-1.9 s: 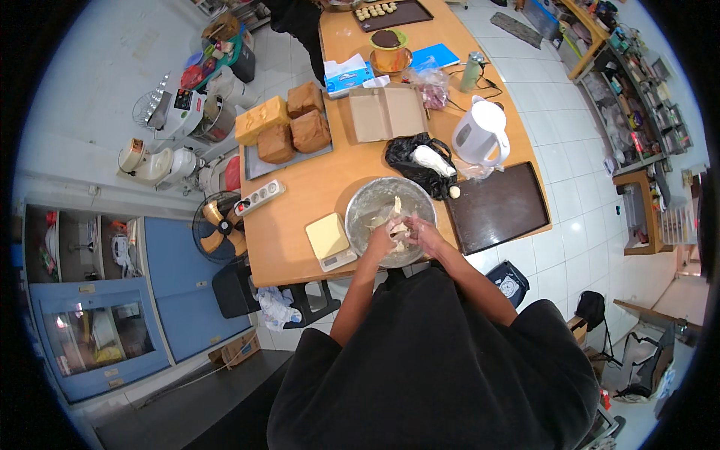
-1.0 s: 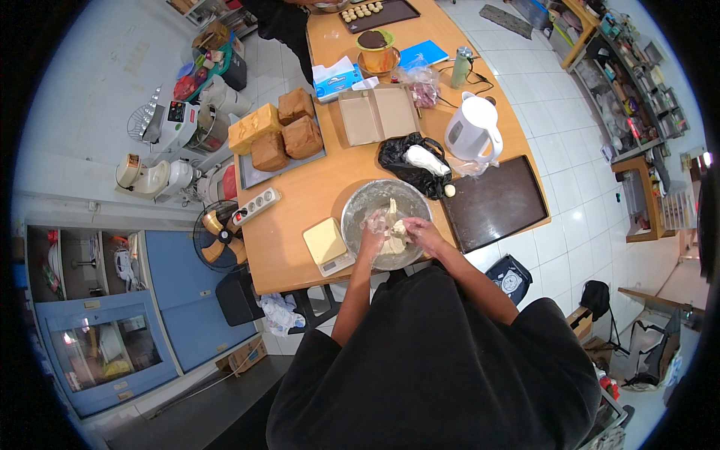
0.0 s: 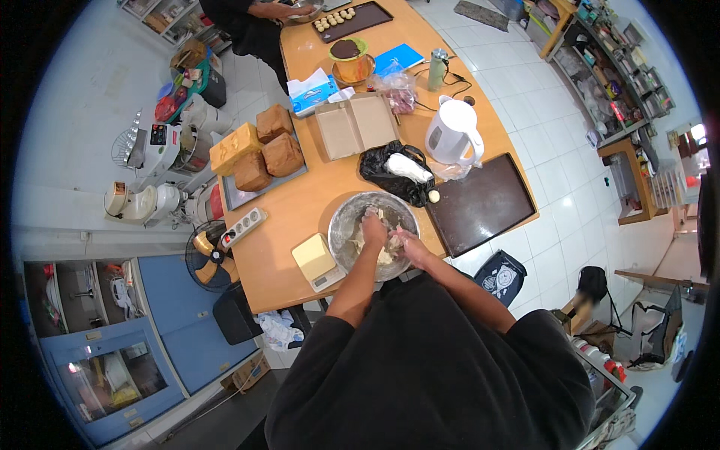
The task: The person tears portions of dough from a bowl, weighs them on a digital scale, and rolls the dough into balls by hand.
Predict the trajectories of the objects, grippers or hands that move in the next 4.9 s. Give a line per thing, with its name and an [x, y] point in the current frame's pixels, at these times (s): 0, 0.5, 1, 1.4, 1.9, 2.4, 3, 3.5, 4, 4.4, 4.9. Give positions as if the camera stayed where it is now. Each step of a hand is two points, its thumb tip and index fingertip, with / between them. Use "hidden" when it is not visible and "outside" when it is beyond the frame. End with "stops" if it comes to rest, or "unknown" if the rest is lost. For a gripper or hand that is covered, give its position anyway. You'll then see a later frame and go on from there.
small dough portion: [396, 238] [396, 238] [392, 239] [387, 237] [386, 240] [378, 241] [380, 244] [381, 246] [377, 258] [368, 259] [313, 261]
left hand: [383, 222]/[373, 212] [367, 233]/[371, 220] [362, 230]/[361, 217] [382, 251]/[384, 231] [385, 255]/[378, 230] [382, 251]/[373, 233] [374, 252]/[368, 239] [384, 253]/[375, 237] [371, 254]/[372, 255] [373, 266]/[363, 253] [318, 257]/[312, 256]
right hand: [398, 228]/[388, 236] [399, 223]/[390, 232] [398, 225]/[387, 233] [395, 227]/[383, 229] [392, 234]/[384, 233] [397, 230]/[379, 235] [385, 241]/[381, 239] [389, 236]/[383, 240] [380, 253]/[378, 251] [376, 249]/[373, 252] [367, 258]/[364, 259]

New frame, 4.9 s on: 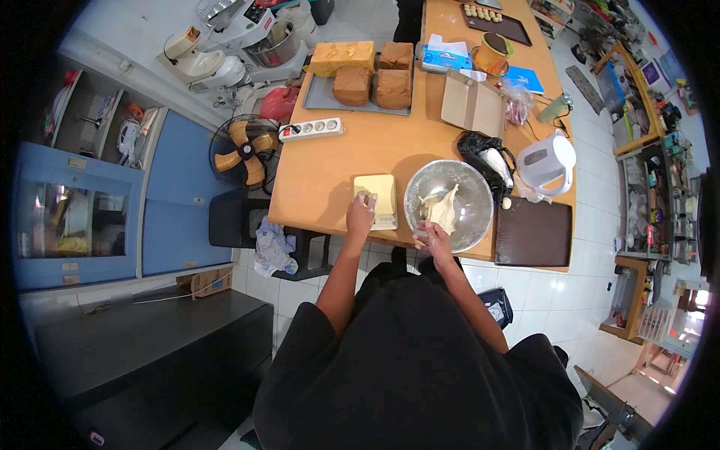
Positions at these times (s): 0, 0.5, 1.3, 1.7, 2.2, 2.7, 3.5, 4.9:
small dough portion: [367, 199] [370, 191] [372, 187] [373, 186] [372, 185] [372, 187] [371, 188] [390, 196]
left hand: [376, 197]/[369, 194] [369, 201]/[372, 186] [367, 190]/[369, 182] [367, 184]/[366, 180] [374, 194]/[372, 177] [367, 190]/[370, 179] [368, 190]/[368, 183] [391, 195]/[393, 189]
right hand: [428, 222]/[420, 223] [428, 223]/[420, 225] [430, 225]/[422, 225] [430, 226]/[423, 225] [430, 226]/[423, 226] [429, 226]/[423, 226] [431, 225]/[423, 226] [388, 204]/[395, 186]

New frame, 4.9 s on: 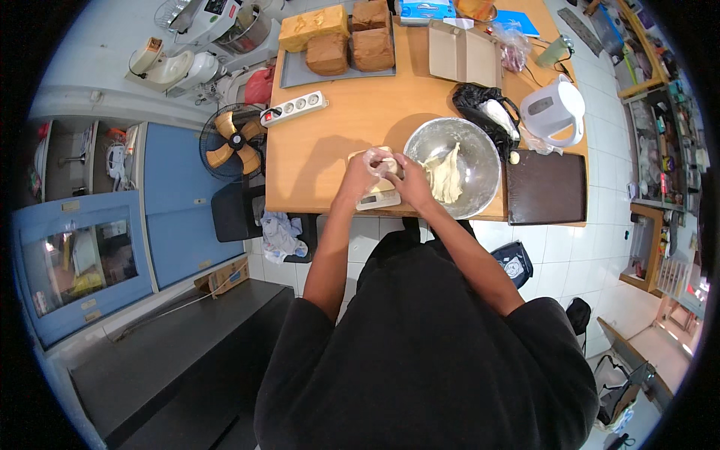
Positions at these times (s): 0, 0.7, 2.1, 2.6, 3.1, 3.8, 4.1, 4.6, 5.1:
small dough portion: [386, 166] hidden hidden hidden [413, 186] [365, 178] [363, 167] stops
left hand: [387, 165]/[388, 158] [421, 148]/[423, 141] [427, 198]/[428, 197] [430, 197]/[427, 173] [407, 189]/[404, 178] [373, 178]/[365, 168] [369, 169]/[366, 162] [358, 171]/[358, 164] [360, 179]/[361, 172]
right hand: [385, 175]/[390, 155] [450, 197]/[457, 190] [455, 191]/[460, 186] [450, 182]/[435, 176] [419, 188]/[422, 169] [420, 173]/[415, 165] [423, 178]/[417, 171] [426, 182]/[419, 180] [431, 179]/[422, 176]

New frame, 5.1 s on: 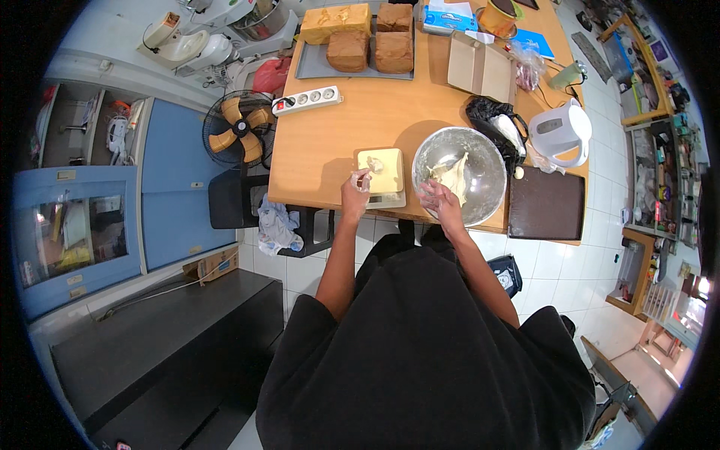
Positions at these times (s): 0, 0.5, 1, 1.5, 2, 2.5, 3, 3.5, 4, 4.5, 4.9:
small dough portion: [375, 164] [375, 164] [375, 164] [374, 167] [375, 161] [375, 156] [437, 177] [444, 182] [441, 175] [438, 187] hidden
left hand: [368, 177]/[369, 170] [365, 175]/[365, 169] [365, 170]/[366, 164] [373, 168]/[369, 155] [375, 172]/[377, 159] [374, 150]/[379, 152] [420, 172]/[427, 157] [423, 204]/[436, 170] [423, 166]/[436, 164] [439, 166]/[438, 143] [476, 209]/[483, 179]
right hand: [439, 185]/[429, 181] [443, 182]/[430, 187] [439, 182]/[435, 178] [429, 176]/[434, 165] [438, 175]/[440, 168] [441, 178]/[441, 171] [446, 179]/[439, 173] [452, 179]/[444, 173] [462, 174]/[440, 159] [449, 171]/[436, 156] [473, 183]/[450, 159]

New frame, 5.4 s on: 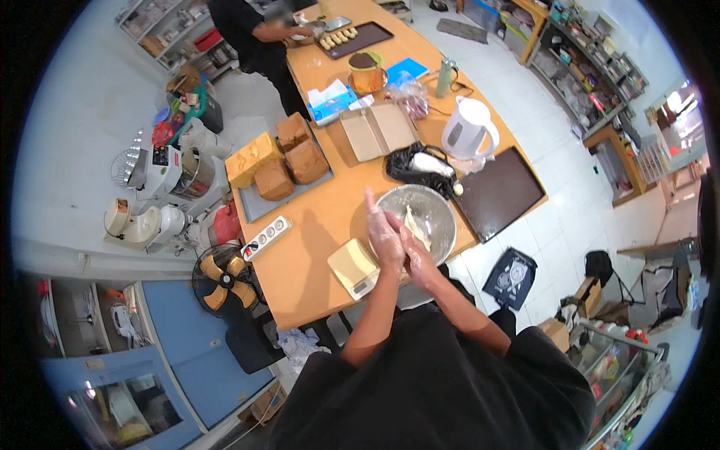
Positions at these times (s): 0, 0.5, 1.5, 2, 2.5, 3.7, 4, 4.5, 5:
left hand: [382, 208]/[382, 195] [404, 211]/[397, 191] [390, 212]/[382, 185] [393, 204]/[389, 190] [408, 196]/[398, 182] [384, 202]/[382, 189] [382, 217]/[382, 199] [398, 210]/[394, 195] [383, 198]/[372, 182]
right hand: [406, 230]/[390, 215] [427, 190]/[401, 172] [414, 195]/[397, 177] [403, 195]/[383, 184] [418, 191]/[402, 173] [400, 207]/[387, 190] [390, 215]/[376, 199] [402, 214]/[392, 199] [399, 205]/[379, 198]

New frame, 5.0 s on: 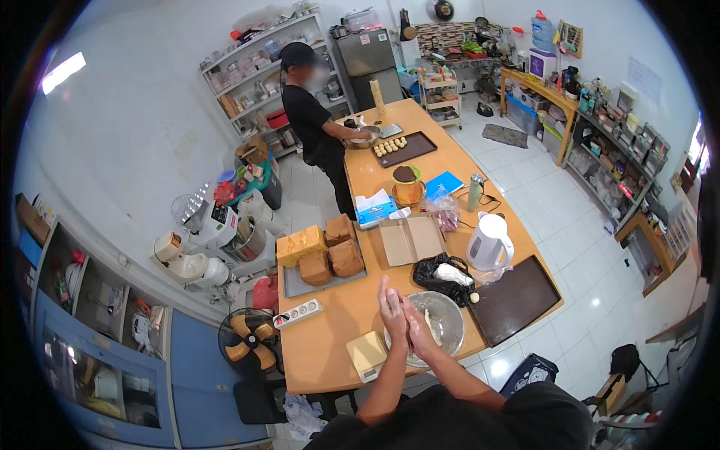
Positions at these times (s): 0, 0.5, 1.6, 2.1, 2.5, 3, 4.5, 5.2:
small dough portion: hidden [420, 315] hidden [409, 314] [398, 310] [410, 322] [398, 312] [410, 320]
left hand: [393, 297]/[388, 283] [409, 318]/[407, 298] [409, 308]/[405, 295] [388, 303]/[391, 292] [381, 298]/[384, 285] [399, 304]/[388, 288] [388, 302]/[378, 281] [381, 301]/[374, 285]
right hand: [407, 305]/[393, 297] [426, 292]/[404, 285] [404, 299]/[388, 294] [411, 295]/[399, 291] [416, 297]/[392, 291] [425, 299]/[399, 292] [419, 295]/[394, 288] [420, 295]/[397, 290]

